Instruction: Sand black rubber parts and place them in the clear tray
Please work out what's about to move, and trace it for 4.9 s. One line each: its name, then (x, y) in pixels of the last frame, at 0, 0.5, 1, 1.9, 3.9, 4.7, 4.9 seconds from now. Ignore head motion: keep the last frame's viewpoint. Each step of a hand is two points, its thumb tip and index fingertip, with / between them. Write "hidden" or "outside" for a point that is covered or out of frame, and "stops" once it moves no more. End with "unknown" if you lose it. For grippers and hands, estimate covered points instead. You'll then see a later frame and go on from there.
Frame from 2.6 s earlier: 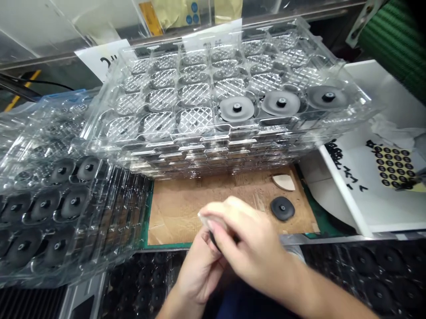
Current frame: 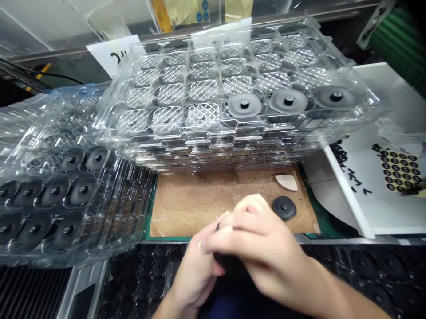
black rubber part: (226, 255) (216, 229) (222, 218) (222, 254) (218, 238) (204, 223) (206, 225)
cream triangular sanding pad: (205, 244) (233, 212) (209, 227) (213, 227) (197, 219) (208, 243) (199, 216)
left hand: (235, 260)/(238, 227) (204, 242)/(215, 206) (221, 231)/(223, 205) (207, 262)/(237, 218) (210, 246)/(219, 207) (207, 233)/(207, 204) unknown
right hand: (229, 238)/(208, 246) (236, 207)/(228, 207) (233, 223)/(219, 219) (233, 229)/(213, 233) (225, 211)/(204, 214) (209, 237)/(192, 232) (215, 226)/(199, 216)

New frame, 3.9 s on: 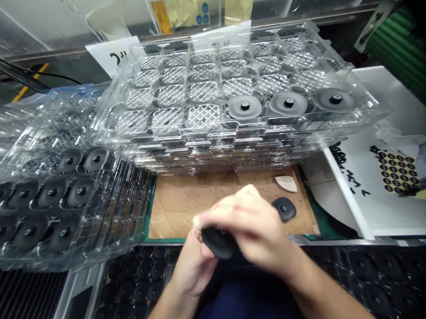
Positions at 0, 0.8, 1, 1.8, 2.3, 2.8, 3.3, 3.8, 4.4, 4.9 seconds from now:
black rubber part: (220, 240) (205, 225) (207, 227) (216, 239) (229, 250) (220, 240) (213, 232) (204, 242) (229, 258) (219, 249)
cream triangular sanding pad: (198, 222) (210, 247) (200, 219) (241, 233) (232, 233) (194, 247) (237, 216) (198, 227) (223, 229) (228, 207)
left hand: (212, 249)/(220, 209) (209, 236)/(208, 206) unknown
right hand: (227, 213)/(206, 216) (210, 240)/(194, 234) (216, 228)/(200, 218) (239, 223)/(230, 222) (239, 237)/(216, 246) (233, 237)/(208, 240) (238, 215)/(231, 212) (217, 240)/(200, 231) (232, 235)/(214, 243) (234, 201)/(224, 197)

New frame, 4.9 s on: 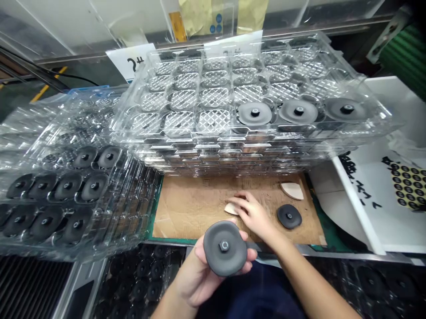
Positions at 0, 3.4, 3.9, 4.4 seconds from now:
black rubber part: hidden hidden outside (243, 227)

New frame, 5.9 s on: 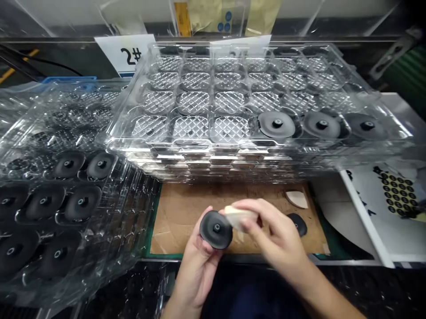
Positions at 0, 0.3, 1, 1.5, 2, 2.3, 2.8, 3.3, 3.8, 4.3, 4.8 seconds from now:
cream triangular sanding pad: (240, 218) (219, 232) (258, 229) (268, 247) (264, 239) (267, 245) (265, 246) (261, 283) (260, 289) (258, 231) (276, 274)
black rubber part: (216, 229) (227, 242) (232, 233) (236, 257) (244, 259) (242, 262) (236, 262) (232, 268) (229, 265) (242, 261) (244, 267)
left hand: (206, 239)/(209, 210) (227, 251)/(220, 217) (217, 242)/(221, 213) (236, 266)/(228, 227) (239, 293)/(226, 231) (239, 301)/(225, 233) (238, 305)/(217, 236) (245, 303)/(208, 251) (243, 299)/(205, 247) (232, 282)/(219, 235) (241, 286)/(230, 235)
right hand: (242, 221)/(231, 210) (238, 243)/(218, 241) (256, 234)/(252, 217) (273, 252)/(251, 249) (279, 264)/(256, 261) (279, 271)/(260, 262) (274, 278)/(254, 273) (271, 290)/(249, 278) (272, 288)/(249, 276) (274, 258)/(253, 254) (285, 273)/(262, 269)

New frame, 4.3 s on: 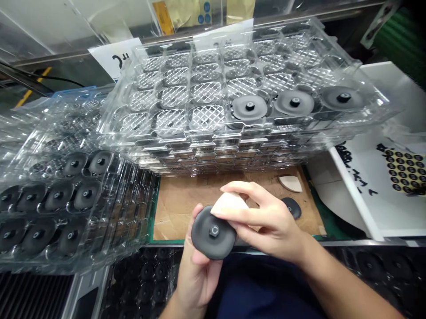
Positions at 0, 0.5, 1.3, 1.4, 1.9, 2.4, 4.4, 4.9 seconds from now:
cream triangular sanding pad: (229, 206) (243, 242) (229, 239) (230, 232) (228, 242) (240, 200) (204, 232) (242, 246)
black rubber part: (214, 232) (212, 236) (208, 223) (209, 223) (209, 223) (207, 215) (225, 254) (217, 221)
left hand: (199, 246)/(196, 212) (204, 248)/(203, 211) (212, 253)/(190, 214) (213, 251)/(190, 215) (212, 245)/(193, 209) (203, 231)/(194, 202) (218, 252)/(232, 224) (201, 227)/(212, 203)
right hand: (240, 227)/(220, 224) (251, 241)/(229, 237) (236, 244)/(219, 230) (236, 244)/(219, 234) (235, 243)/(217, 232) (240, 205)/(233, 199) (223, 231)/(202, 231) (238, 240)/(234, 237)

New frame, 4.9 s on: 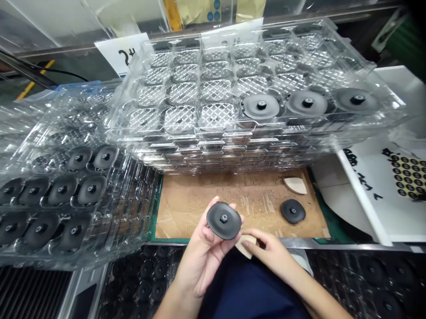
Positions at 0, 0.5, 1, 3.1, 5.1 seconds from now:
cream triangular sanding pad: (246, 245) (238, 252) (253, 221) (237, 209) hidden
black rubber part: (224, 220) (226, 231) (238, 239) (231, 239) (221, 256)
left hand: (209, 225)/(217, 201) (232, 234)/(228, 210) (232, 256)/(231, 211) (226, 250)/(231, 211) (216, 247)/(231, 225)
right hand: (243, 239)/(238, 236) (229, 246)/(212, 247) (272, 230)/(250, 222) (250, 215)/(232, 215) (229, 231)/(207, 237)

